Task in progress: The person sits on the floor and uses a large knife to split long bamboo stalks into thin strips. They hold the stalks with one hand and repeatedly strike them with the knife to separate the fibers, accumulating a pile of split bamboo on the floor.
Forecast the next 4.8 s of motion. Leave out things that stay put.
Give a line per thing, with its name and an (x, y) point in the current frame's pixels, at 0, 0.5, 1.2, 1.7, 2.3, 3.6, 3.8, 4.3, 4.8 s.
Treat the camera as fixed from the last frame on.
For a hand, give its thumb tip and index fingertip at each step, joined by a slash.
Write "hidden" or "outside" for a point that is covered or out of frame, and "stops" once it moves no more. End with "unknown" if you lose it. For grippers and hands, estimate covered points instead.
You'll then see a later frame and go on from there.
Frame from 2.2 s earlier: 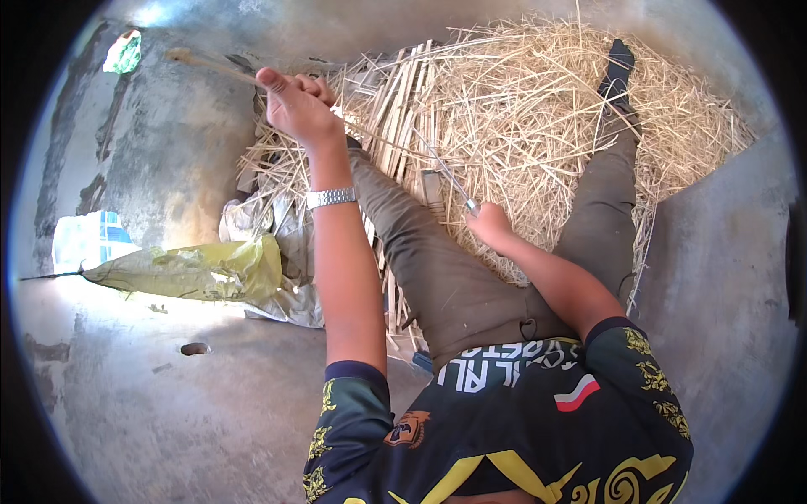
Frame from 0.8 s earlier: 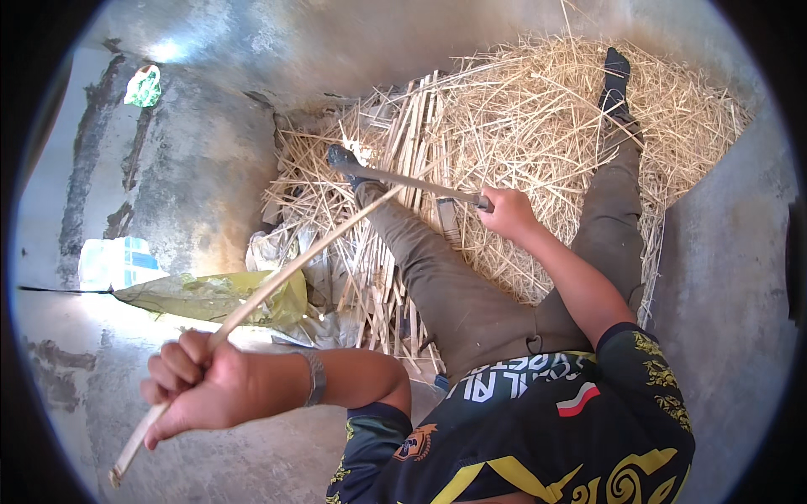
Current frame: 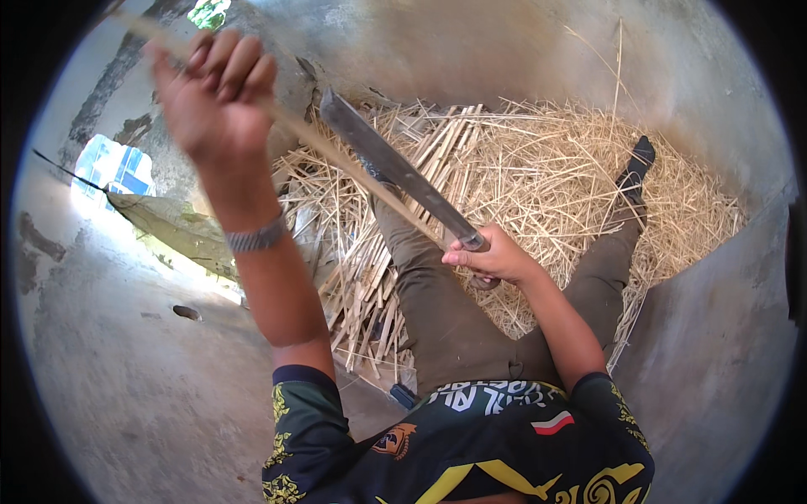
large steel knife: (410, 180) (504, 150) (540, 172) (529, 201) (591, 119) (671, 79) (709, 79) (690, 73) hidden
long thin bamboo strip: (322, 145) (496, 79) (578, 144) (554, 141) (567, 176) (591, 220) (600, 222) (582, 213) (520, 213)
left hand: (148, 58)/(195, 67) (466, 237)/(469, 234) (510, 300)/(505, 327) (505, 307)/(501, 337) (516, 317)/(507, 346) (492, 326)/(474, 350) (490, 326)/(469, 349) (481, 333)/(459, 357) (423, 329)/(405, 349)
right hand: (449, 260)/(451, 257) (483, 209)/(494, 218) (598, 208)/(607, 230) (607, 191)/(614, 201) (649, 166)/(653, 166) (710, 122)/(714, 121) (732, 130)/(735, 131) (729, 125)/(736, 128) (754, 137)/(755, 152)

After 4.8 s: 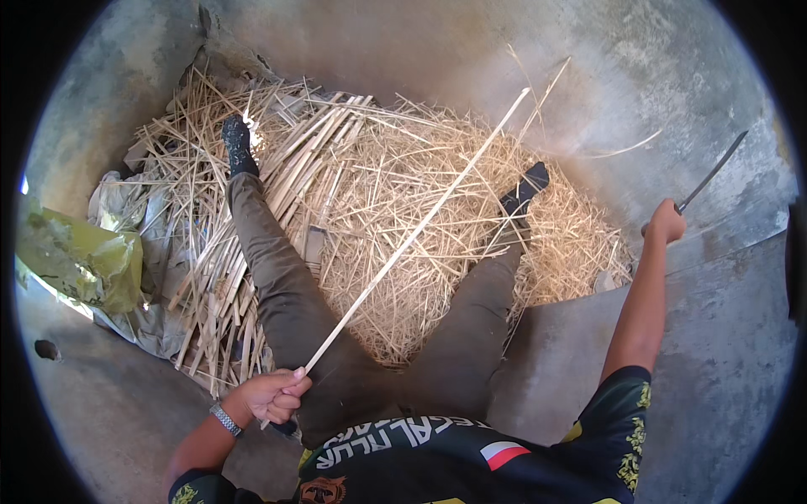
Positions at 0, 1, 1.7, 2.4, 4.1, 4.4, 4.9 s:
large steel knife: (709, 179) (440, 223) (612, 166) (465, 247) (381, 180) (312, 234) (305, 232)
long thin bamboo strip: (410, 237) (473, 215) (498, 249) (298, 304) (230, 122) (243, 114) (249, 128)
left hand: (299, 368)/(283, 392) (385, 356)/(374, 369) (377, 358)/(368, 369) (104, 475)/(188, 453) unknown
right hand: (670, 197)/(665, 208) (519, 244)/(523, 244) (591, 217)/(590, 224) (445, 284)/(449, 295) (365, 249)/(372, 266) (319, 290)/(330, 300) (318, 301)/(332, 314)

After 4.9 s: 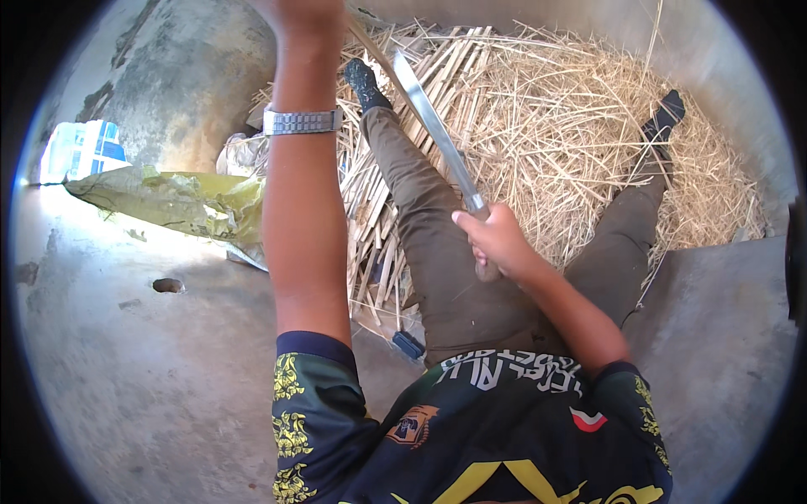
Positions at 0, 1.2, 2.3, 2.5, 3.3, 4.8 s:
large steel knife: (445, 145) (518, 87) (442, 96) (480, 64) (436, 89) (473, 140)
long thin bamboo strip: (366, 40) (394, 49) (376, 40) (382, 39) (372, 40) (391, 31)
right hand: (460, 212)/(474, 227) (474, 154)/(484, 173) (474, 174)/(478, 181) (468, 159)/(472, 170) (468, 164)/(473, 175) (479, 184)/(481, 190)

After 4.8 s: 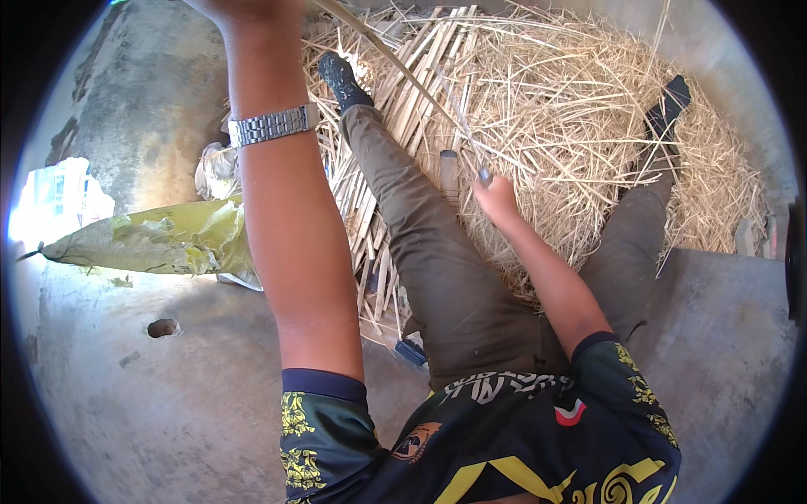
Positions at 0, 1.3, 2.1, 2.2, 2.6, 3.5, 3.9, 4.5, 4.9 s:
large steel knife: (469, 136) (436, 97) (472, 160) (467, 148) (468, 144) (478, 155) (479, 120) (439, 65) (386, 75)
long thin bamboo strip: (366, 34) (310, 41) (354, 32) (357, 37) (372, 25) (324, 54) (276, 47) (315, 34) (345, 25)
right hand: (478, 185)/(480, 190) (468, 168)/(473, 175) (478, 199)/(481, 204) (480, 198)/(482, 203) (472, 187)/(475, 189) (482, 191)/(485, 197) (488, 180)/(491, 187) (448, 159)/(451, 166) (433, 177)/(441, 171)

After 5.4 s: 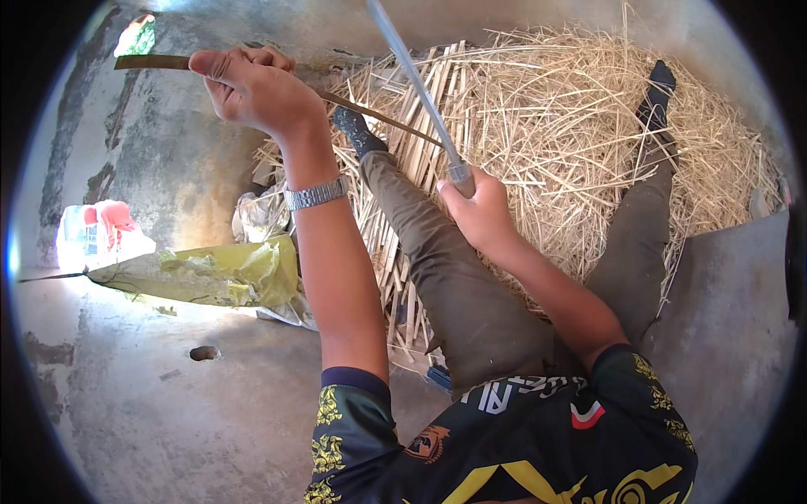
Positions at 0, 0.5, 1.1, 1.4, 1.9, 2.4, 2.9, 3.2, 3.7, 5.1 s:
large steel knife: (424, 96) (432, 97) (406, 119) (404, 120) (405, 126) (422, 119) (429, 88) (428, 142) (420, 123) (456, 127)
long thin bamboo strip: (334, 98) (347, 87) (330, 93) (330, 94) (331, 96) (340, 89) (329, 97) (334, 96) (326, 100) (344, 87)
left hand: (188, 67)/(244, 71) (204, 44)/(262, 54) (200, 60)/(258, 65) unknown
right hand: (443, 188)/(452, 195) (439, 191)/(448, 193) (442, 196)/(449, 199) (436, 194)/(445, 198) (441, 201)/(447, 205) (451, 195)/(463, 202) (451, 184)/(458, 189) (447, 204)/(461, 214) (446, 198)/(453, 200) (474, 190)/(483, 198)

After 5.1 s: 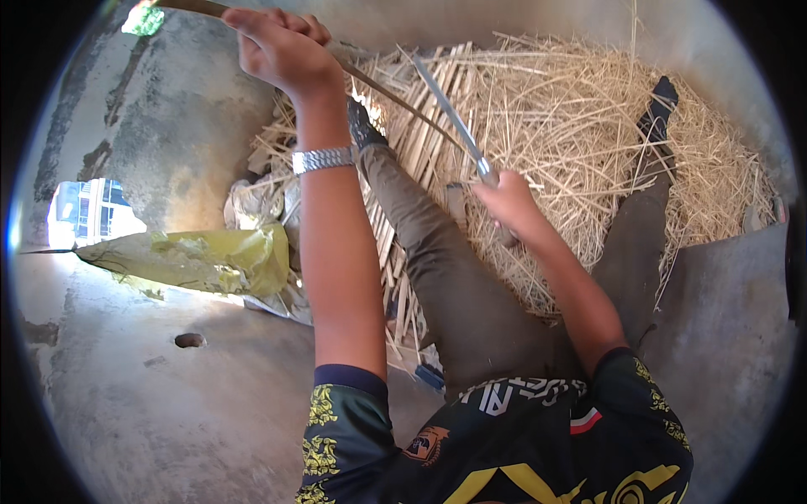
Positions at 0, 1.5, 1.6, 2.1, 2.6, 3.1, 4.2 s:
large steel knife: (459, 126) (363, 160) (333, 178) (523, 57) (725, 69) (669, 197) (606, 233)
long thin bamboo strip: (357, 73) (304, 166) (298, 220) (416, 285) (673, 199) (711, 260) (674, 216)
left hand: (218, 23)/(276, 31) (119, 262)/(196, 253) (138, 345)/(210, 328) (316, 448)/(351, 429) (557, 393)/(568, 379) (578, 337)/(561, 345) (569, 317)/(557, 326)
right hand: (473, 189)/(481, 197) (425, 209)/(435, 200) (409, 222)/(426, 218) (479, 171)/(453, 176) (668, 198)/(678, 208) (683, 280)/(695, 305) (671, 273)/(674, 297)

